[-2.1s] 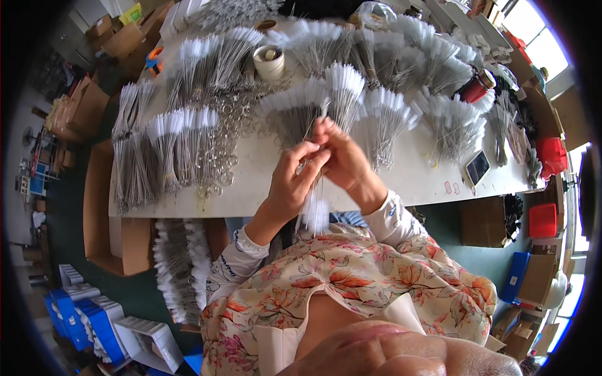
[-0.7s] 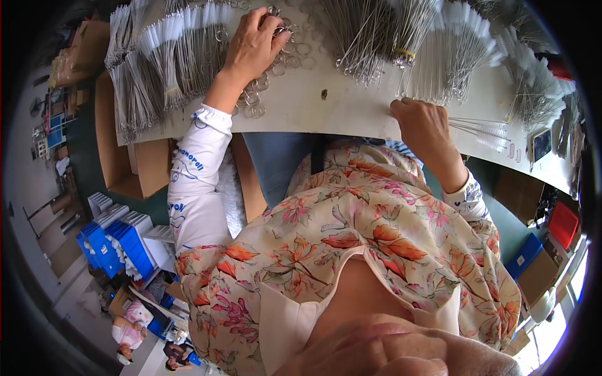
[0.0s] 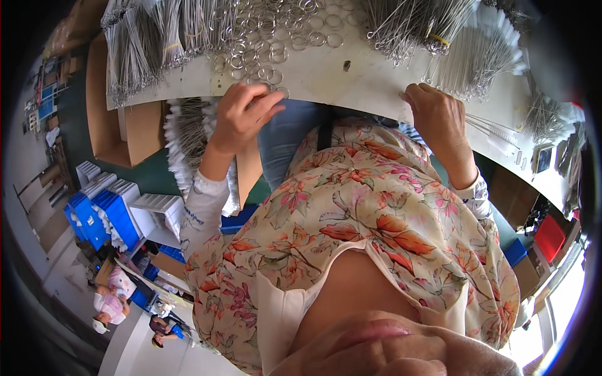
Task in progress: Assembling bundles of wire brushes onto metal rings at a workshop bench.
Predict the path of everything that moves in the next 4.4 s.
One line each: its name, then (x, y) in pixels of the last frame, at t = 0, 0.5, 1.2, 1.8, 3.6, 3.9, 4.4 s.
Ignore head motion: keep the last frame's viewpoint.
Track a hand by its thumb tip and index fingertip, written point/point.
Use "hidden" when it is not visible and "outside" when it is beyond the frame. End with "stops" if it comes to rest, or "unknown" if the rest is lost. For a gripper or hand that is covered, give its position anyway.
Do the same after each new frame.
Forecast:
bunch of white-bristled wire brushes: (473, 125) (433, 106) (425, 81) (343, 69) (304, 72) (372, 79) (353, 74)
metal split ring: (280, 92) (295, 35) (323, 63) (310, 59) (297, 59) (281, 66) (281, 67)
left hand: (279, 108)/(277, 96) (298, 37)/(291, 32) (311, 70)/(324, 40) (310, 63)/(303, 32) (287, 58)/(294, 35) outside outside
right hand: (415, 98)/(411, 96) (378, 81)/(378, 77) (331, 97)/(330, 87) (355, 73)/(334, 69) (311, 69)/(306, 65) (296, 76)/(293, 69) outside

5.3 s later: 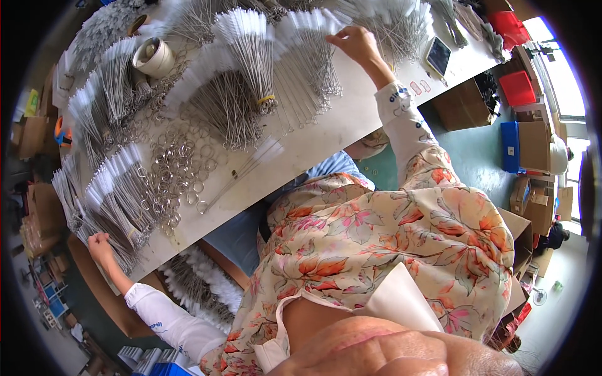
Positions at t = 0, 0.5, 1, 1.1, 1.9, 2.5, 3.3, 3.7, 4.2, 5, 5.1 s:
bunch of white-bristled wire brushes: (244, 171) (244, 171) (244, 171) (244, 171) (244, 171) (244, 171) (244, 171) (247, 166) (249, 162) (266, 184) (267, 190)
metal split ring: (201, 207) (201, 207) (201, 207) (201, 207) (201, 207) hidden hidden hidden (206, 202) (209, 235) (209, 240)
bunch of white-bristled wire brushes: (89, 235) (75, 227) (94, 222) (105, 203) (116, 192) (147, 158) (245, 165) (246, 199) (288, 162) (238, 231) (238, 232)
left hand: (99, 234)/(98, 235) (85, 239)/(84, 232) (98, 230)/(103, 219) (108, 210)/(116, 197) (127, 210)/(136, 199) (187, 176)/(188, 156) (231, 201)/(143, 173) (248, 207)/(233, 203) (204, 205)/(201, 208) (205, 239)/(205, 225) (204, 244)/(203, 232)
right hand: (326, 40)/(338, 38) (406, 5)/(409, 4) outside (394, 4)/(403, 4) (391, 30)/(396, 27) outside (242, 160)/(241, 165) (242, 202)/(253, 209) (257, 190)/(254, 188) (243, 227)/(241, 223) (243, 229)/(242, 225)

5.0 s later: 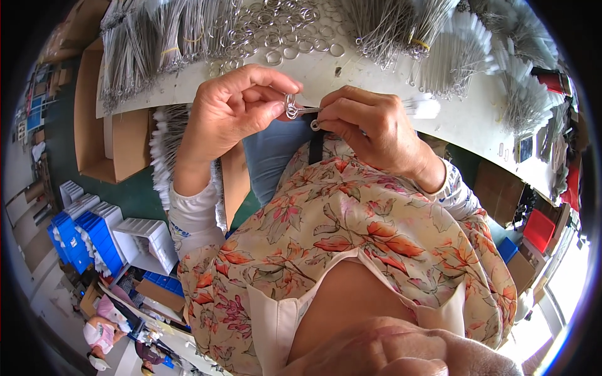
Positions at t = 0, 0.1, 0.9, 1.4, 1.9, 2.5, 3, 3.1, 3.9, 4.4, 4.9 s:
bunch of white-bristled wire brushes: (367, 108) (365, 113) (311, 114) (306, 112) (286, 109) (248, 112) (156, 165) (185, 157) (200, 124) hidden hidden
metal split ring: (291, 102) (289, 107) (290, 89) (288, 86) (277, 100) (241, 95) (131, 147) hidden hidden hidden hidden
bunch of white-bristled wire brushes: (318, 125) (316, 127) (300, 81) (293, 99) (291, 102) (242, 114) (148, 173) (179, 160) (196, 125) hidden hidden
left hand: (277, 103)/(292, 89) (273, 108)/(287, 93) (283, 95)/(285, 62) (276, 82)/(284, 55) (272, 94)/(276, 94) (218, 92)/(234, 88) (128, 150)/(138, 145) (180, 131)/(183, 130) (193, 111)/(179, 109) (170, 131)/(169, 126) outside
right hand: (327, 125)/(329, 121) (325, 128)/(327, 123) (310, 84)/(300, 93) (303, 99)/(301, 94) (301, 99)/(296, 98) (264, 108)/(260, 101) (284, 104)/(285, 101) (287, 101)/(287, 98) (297, 107)/(291, 103) (295, 115)/(292, 112) outside

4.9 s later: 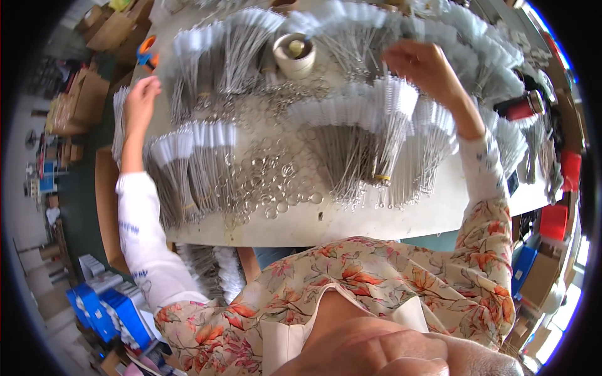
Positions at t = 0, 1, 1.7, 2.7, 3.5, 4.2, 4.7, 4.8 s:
bunch of white-bristled wire brushes: hidden (227, 25) (200, 23) (163, 106) (171, 154) (308, 234) (324, 239) (298, 248)
left hand: (152, 85)/(153, 84) (210, 41)/(202, 48) (205, 42)/(204, 44) (167, 134)/(182, 125) (181, 177)/(197, 170) (312, 190)/(309, 187) (305, 273)/(285, 209) (300, 265)/(291, 231)
right hand: (388, 61)/(385, 60) (386, 11)/(392, 7) (411, 16)/(416, 23) (447, 26)/(441, 22) (403, 5)/(404, 6) (316, 150)/(295, 154) (287, 244)/(285, 240) (300, 249)/(302, 249)

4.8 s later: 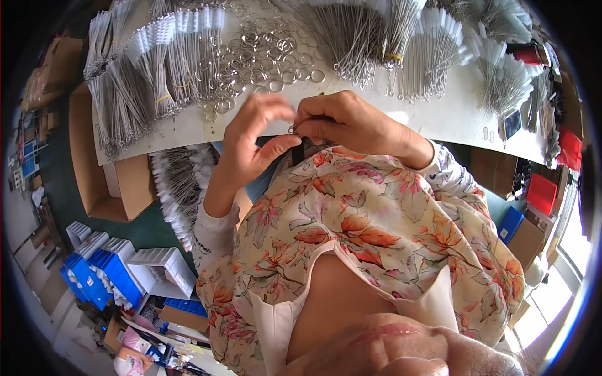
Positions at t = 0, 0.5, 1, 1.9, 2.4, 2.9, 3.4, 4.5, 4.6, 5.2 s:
bunch of white-bristled wire brushes: (299, 130) (450, 105) (304, 83) (361, 79) (284, 86) (291, 100) (340, 101) (332, 109) stops
metal split ring: hidden (318, 76) (297, 73) (284, 91) (279, 90) (275, 89) (266, 90) (266, 107) stops
left hand: (305, 148)/(292, 101) (313, 80)/(315, 69) (288, 63)/(287, 58) (280, 98)/(284, 71) (272, 90)/(273, 64) (261, 94)/(265, 67) (247, 70)/(252, 57) (195, 51)/(191, 51) (195, 52)/(191, 51) (131, 93)/(124, 102)
right hand: (303, 130)/(304, 132) (383, 107)/(386, 105) (312, 86)/(306, 85) (309, 114)/(301, 106) (295, 88)/(288, 89) (291, 90)/(280, 80) (286, 95)/(278, 89) outside outside (449, 35)/(450, 36)

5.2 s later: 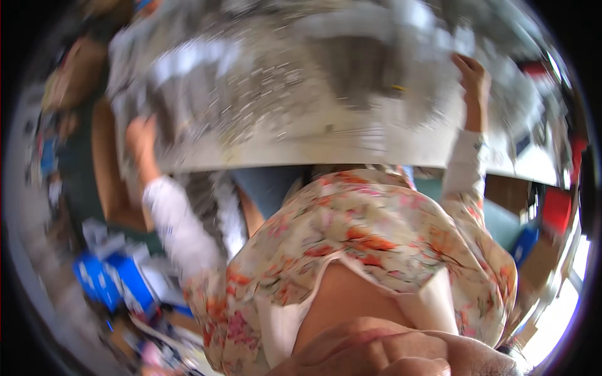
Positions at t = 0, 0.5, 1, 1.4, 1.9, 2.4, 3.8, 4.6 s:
bunch of white-bristled wire brushes: (348, 141) (348, 141) (348, 141) (348, 141) (348, 141) (348, 141) (296, 131) (286, 112)
metal split ring: (276, 139) (276, 139) (276, 139) hidden hidden hidden (273, 132) (270, 100)
bunch of white-bristled wire brushes: hidden (108, 100) (147, 69) (210, 27) (289, 164) (284, 121) (302, 144) (275, 112)
left hand: (153, 115)/(146, 122) (121, 111)/(120, 108) (152, 80)/(157, 74) (229, 64)/(241, 52) (307, 102)/(298, 93) (330, 193)/(298, 60) (264, 132)/(274, 121) (248, 100)/(257, 71)
right hand: (453, 56)/(455, 56) (516, 94)/(516, 93) (501, 96)/(503, 97) (535, 52)/(525, 42) (328, 52)/(302, 61) (291, 123)/(289, 125) (305, 143)/(303, 145) (284, 112)/(281, 103)

